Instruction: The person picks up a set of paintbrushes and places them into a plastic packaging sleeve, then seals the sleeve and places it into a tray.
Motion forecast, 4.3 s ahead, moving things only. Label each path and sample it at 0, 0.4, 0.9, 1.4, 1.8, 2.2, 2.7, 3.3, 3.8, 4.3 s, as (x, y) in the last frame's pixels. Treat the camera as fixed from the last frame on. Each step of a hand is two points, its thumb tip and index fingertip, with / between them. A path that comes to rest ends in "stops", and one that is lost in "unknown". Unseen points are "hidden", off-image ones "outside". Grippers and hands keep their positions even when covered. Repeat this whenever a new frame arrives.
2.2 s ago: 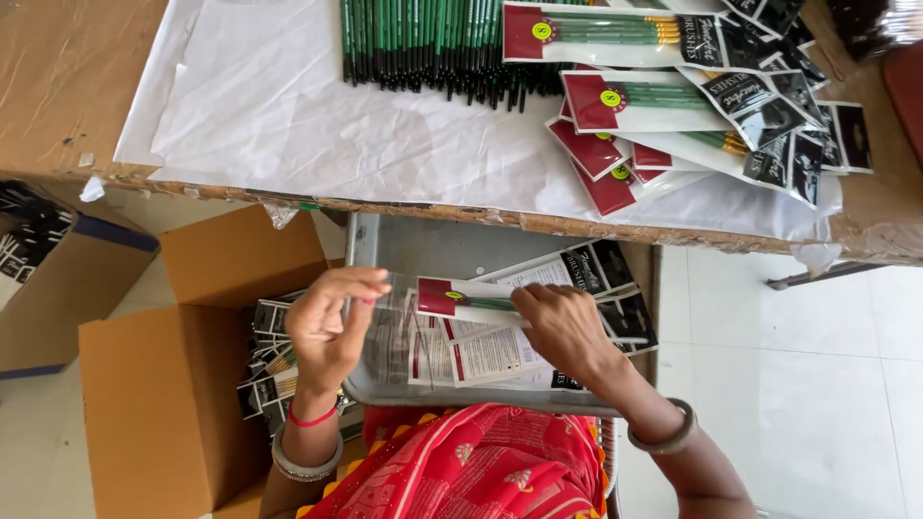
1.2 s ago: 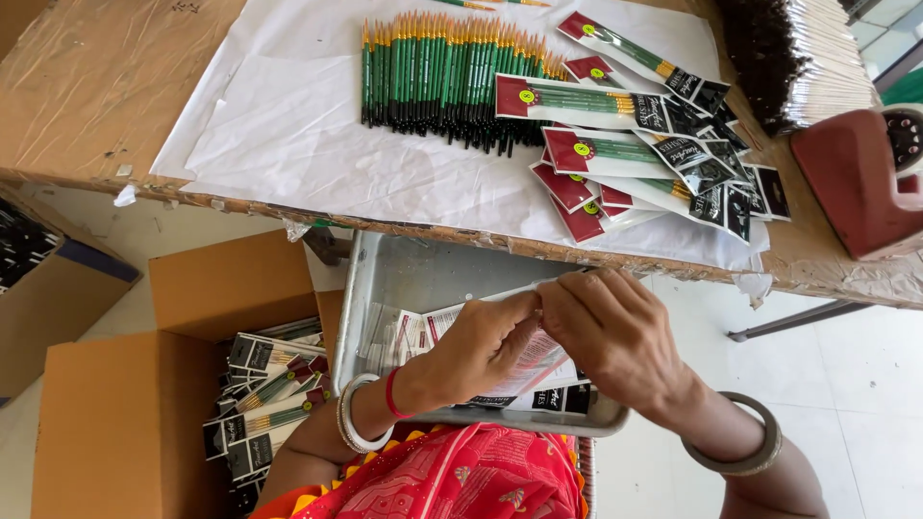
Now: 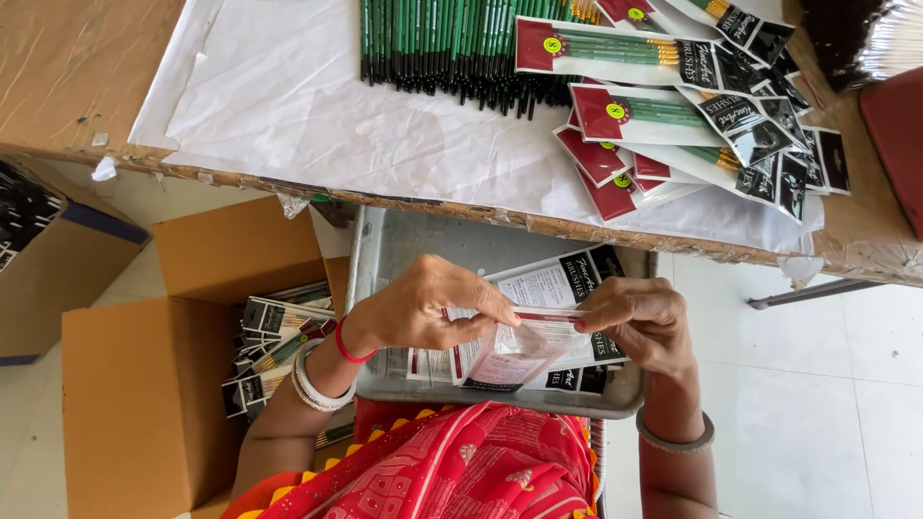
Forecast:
packet of green paintbrushes: (519, 347) (521, 333) (812, 271) (776, 186) (752, 128) (724, 63) stops
packet of green paintbrushes: (537, 284) (537, 284) (537, 284) (526, 288) (530, 271) (508, 329) (513, 366) (551, 363) (545, 361) (540, 354)
left hand: (493, 327)/(511, 327) (507, 309)/(504, 292) (452, 302)/(450, 308) (404, 305)/(397, 311) (374, 286)/(371, 285) (511, 298)/(524, 282) (535, 289)/(548, 266) (533, 299)/(542, 239) (517, 296)/(523, 287) (497, 302)/(510, 301)
right hand: (597, 322)/(591, 327) (578, 316)/(584, 314) (741, 253)/(731, 219) (514, 306)/(507, 261) (544, 287)/(549, 272) (506, 362)/(520, 336) (553, 296)/(544, 260) (688, 284)/(679, 263) (587, 302)/(588, 303) (593, 315)/(580, 311)

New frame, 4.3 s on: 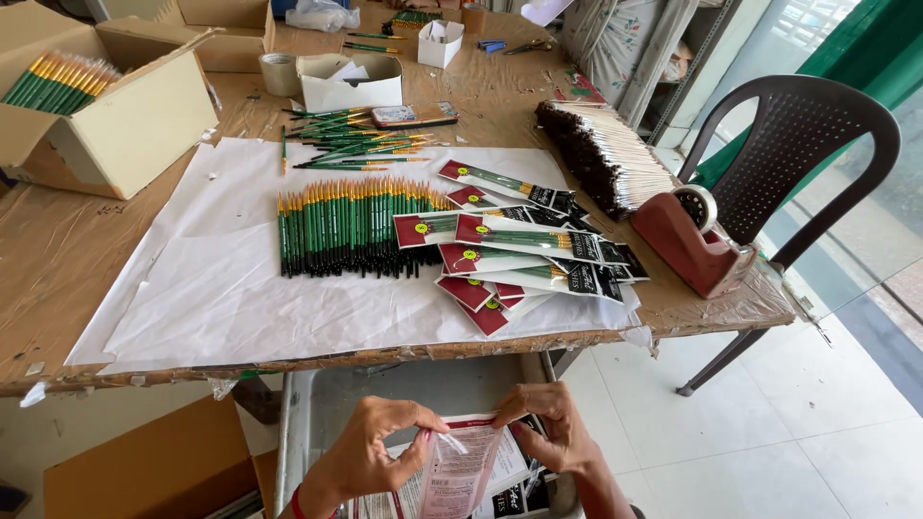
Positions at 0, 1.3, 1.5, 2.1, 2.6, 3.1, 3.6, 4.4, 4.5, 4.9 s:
packet of green paintbrushes: (459, 466) (507, 244) stops
packet of green paintbrushes: (498, 464) (470, 453) (465, 444) (442, 434) (482, 430) (469, 432) (463, 446) (454, 448) (457, 450) (460, 454)
left hand: (431, 440)/(441, 435) (390, 471)/(390, 445) (386, 455)/(390, 449) (415, 445)/(392, 407) (446, 455)/(429, 388) (459, 395)/(473, 387) (470, 408)/(478, 389) (444, 417)/(448, 408) (442, 419)/(444, 412) (429, 443)/(446, 441)
right hand: (513, 431)/(501, 430) (452, 482)/(440, 443) (459, 474)/(446, 419) (467, 463)/(459, 446) (477, 445)/(487, 410) (485, 438)/(498, 388) (479, 400)/(472, 375) (501, 412)/(501, 411) (504, 413)/(510, 416) (507, 428)/(504, 434)

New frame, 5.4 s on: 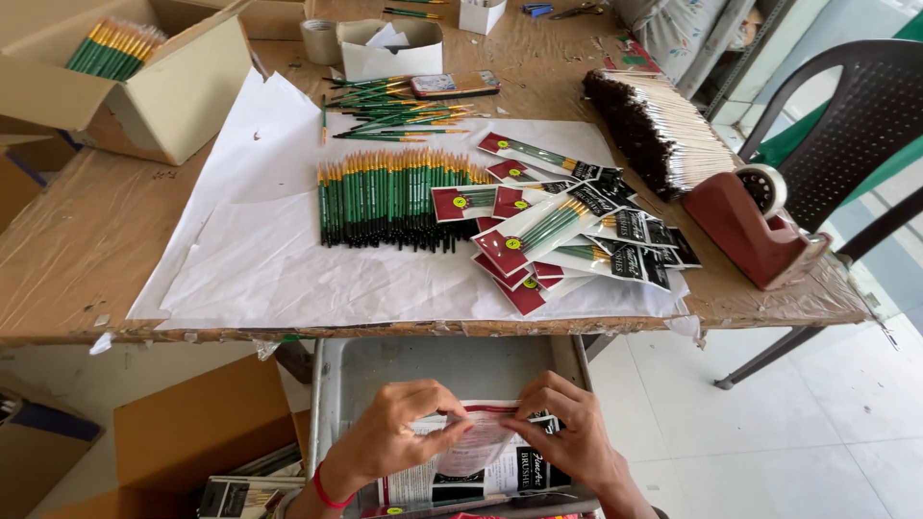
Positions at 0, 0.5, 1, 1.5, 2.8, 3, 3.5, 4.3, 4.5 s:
packet of green paintbrushes: (476, 443) (576, 404) (541, 303) (509, 210) stops
packet of green paintbrushes: hidden (469, 448) (469, 448) (471, 483) (505, 418) (487, 417) (479, 430) (456, 427) (554, 425)
left hand: (457, 427)/(455, 419) (390, 416)/(397, 423) (387, 464)/(391, 447) (421, 499)/(422, 491) (497, 420)/(506, 394) (473, 405)/(482, 376) (461, 416)/(459, 412) (435, 409)/(433, 403) (408, 415)/(411, 417)
right hand: (513, 429)/(521, 419) (531, 414)/(522, 400) (543, 402)/(537, 376) (495, 501)/(487, 479) (532, 382)/(528, 365) (643, 355)/(635, 347) (527, 411)/(526, 408) (492, 405)/(495, 391) (537, 437)/(529, 423)

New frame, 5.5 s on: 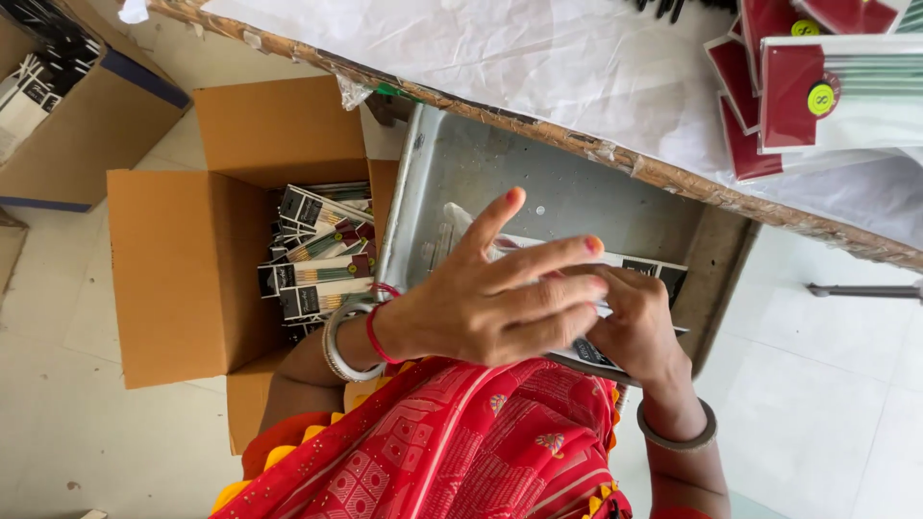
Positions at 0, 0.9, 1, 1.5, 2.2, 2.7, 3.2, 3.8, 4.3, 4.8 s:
packet of green paintbrushes: (588, 320) (612, 331) (617, 328) (660, 315) (593, 294) (575, 269) outside outside stops
packet of green paintbrushes: (552, 340) (552, 340) (552, 340) (552, 340) (552, 340) (552, 340) (552, 340) (517, 280) (623, 233) (594, 281)
left hand: (570, 312)/(571, 305) (632, 256)/(660, 234) (629, 268)/(651, 251) (613, 275)/(646, 200) (555, 257)/(579, 261) (548, 234)/(544, 228) (485, 287)/(489, 257) (478, 264)/(487, 270) (553, 272)/(551, 172) (603, 216)/(625, 201)
right hand: (566, 310)/(571, 275) (647, 254)/(667, 216) (644, 264)/(662, 225) (756, 280)/(754, 250) (657, 268)/(654, 274) (638, 245)/(643, 228) outside (538, 297)/(540, 289) (560, 282)/(570, 251) (610, 262)/(658, 198)

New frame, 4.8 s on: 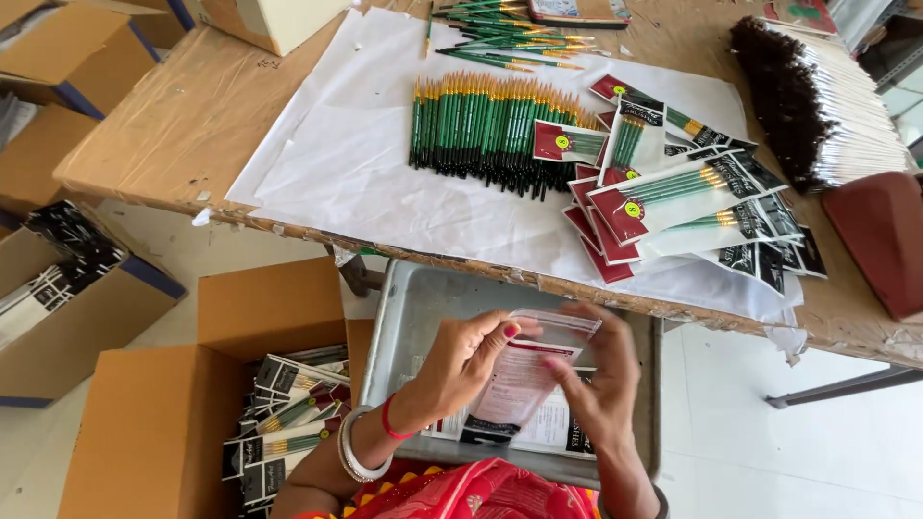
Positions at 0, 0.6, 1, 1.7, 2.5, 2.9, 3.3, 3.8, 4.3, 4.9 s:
packet of green paintbrushes: (519, 375) (523, 390) (527, 362) (539, 363) (519, 381) (514, 380) (512, 374) (734, 354) (700, 262) (667, 174)
packet of green paintbrushes: hidden hidden (542, 427) (542, 427) (542, 427) (542, 427) (542, 427) (542, 427) (510, 416) (545, 377)
left hand: (517, 328)/(533, 319) (531, 354)/(535, 343) (514, 352)/(527, 306) (525, 341)/(544, 312) (507, 354)/(507, 346) (485, 364)/(503, 360) (489, 363)/(489, 353) (454, 384)/(460, 374) (478, 416)/(473, 408) (541, 359)/(546, 349)
right hand: (534, 365)/(557, 317) (542, 344)/(539, 313) (718, 353)/(713, 346) (648, 324)/(651, 317) (573, 364)/(578, 365) (578, 377)/(566, 375) (555, 369)/(564, 356) (625, 383)/(626, 371) (507, 433)/(509, 392) (590, 383)/(621, 369)

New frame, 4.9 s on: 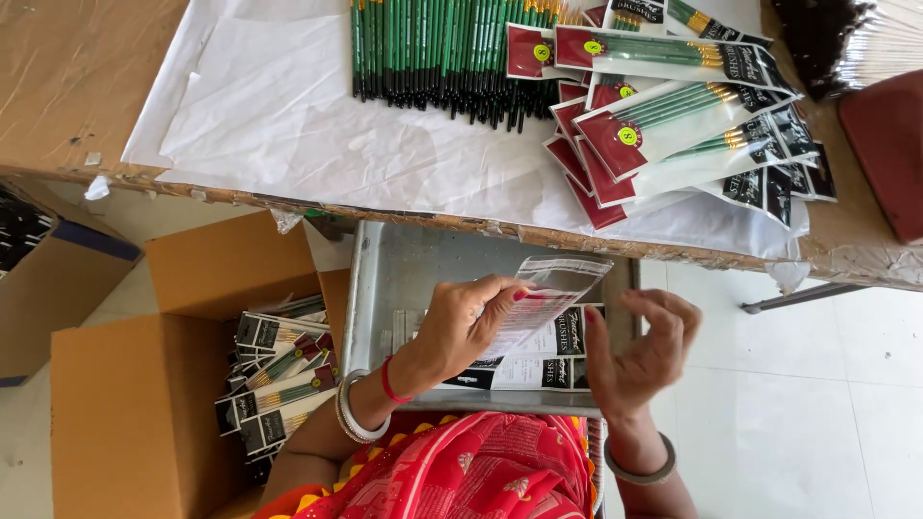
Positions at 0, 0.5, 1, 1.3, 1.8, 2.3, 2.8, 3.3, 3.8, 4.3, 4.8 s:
packet of green paintbrushes: (526, 313) (521, 332) (517, 319) (500, 325) (486, 326) (482, 315) (773, 179) (684, 103) stops
packet of green paintbrushes: (548, 334) (548, 334) (548, 334) (548, 334) (548, 334) (548, 334) (548, 334) (518, 331) (520, 334) (513, 313) (508, 346)
left hand: (521, 294)/(527, 282) (522, 311)/(531, 295) (501, 308)/(511, 266) (487, 309)/(481, 301) (462, 319)/(476, 315) (462, 302)/(462, 288) (440, 303)/(444, 302) (441, 307)/(446, 301) (431, 307)/(434, 301) (505, 290)/(517, 264) (522, 288)/(534, 276)
right hand: (576, 316)/(609, 300) (534, 296)/(533, 275) (646, 303)/(634, 278) (547, 311)/(549, 304) (559, 313)/(544, 311) (543, 307)/(557, 279) (736, 169)/(735, 137) (502, 358)/(491, 311) (505, 344)/(497, 310) (510, 334)/(510, 310) (532, 289)/(533, 256)

